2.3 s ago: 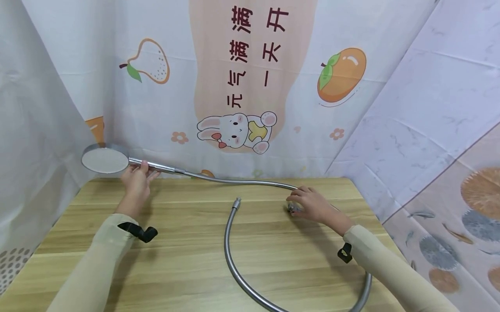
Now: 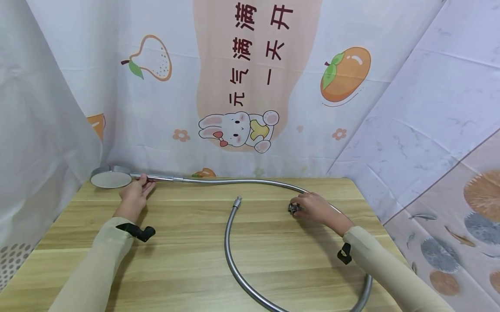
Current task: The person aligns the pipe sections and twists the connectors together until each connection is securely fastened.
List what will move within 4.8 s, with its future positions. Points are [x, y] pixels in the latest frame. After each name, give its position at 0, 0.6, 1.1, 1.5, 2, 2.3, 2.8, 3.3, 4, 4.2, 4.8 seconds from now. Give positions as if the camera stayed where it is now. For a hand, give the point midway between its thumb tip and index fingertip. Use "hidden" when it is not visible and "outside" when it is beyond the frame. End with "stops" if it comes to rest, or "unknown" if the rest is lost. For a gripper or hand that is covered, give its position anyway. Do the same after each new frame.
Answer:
chrome shower head: [118, 178] [119, 176] [119, 176] [117, 179] [116, 186] [117, 184] [118, 184] [117, 187] [113, 195] [112, 198] [112, 207]
left hand: [141, 174] [140, 175] [141, 176] [139, 180] [138, 182] [138, 180] [138, 181] [140, 183] [144, 189] [146, 191] [160, 194]

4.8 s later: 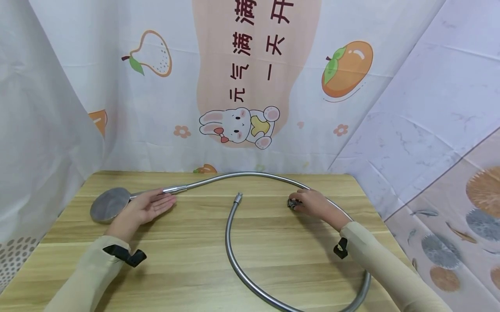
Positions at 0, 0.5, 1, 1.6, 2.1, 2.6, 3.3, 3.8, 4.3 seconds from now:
small metal angle valve: [293, 203] [293, 203] [293, 203] [293, 203] [293, 203] [291, 204] [288, 203] [283, 198] [280, 190]
left hand: [162, 190] [173, 189] [195, 192] [222, 195] [233, 200] [235, 205] [233, 207] [234, 201] [235, 193]
right hand: [291, 205] [291, 205] [288, 208] [288, 208] [288, 209] [288, 209] [283, 207] [278, 199] [272, 189]

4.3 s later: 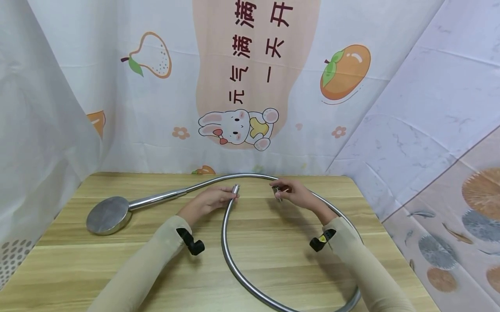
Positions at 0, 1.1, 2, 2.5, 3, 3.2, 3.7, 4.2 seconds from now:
flexible metal hose: [224, 240] [225, 231] [225, 225] stops
small metal angle valve: [279, 192] [269, 166] [265, 157] [264, 158] [262, 158] [261, 158] stops
left hand: [234, 194] [235, 178] [237, 172] [241, 172] [243, 172] [243, 172] [245, 172] [246, 175]
right hand: [271, 191] [266, 162] [264, 152] [262, 152] [261, 152] [260, 153] [258, 153] [256, 154]

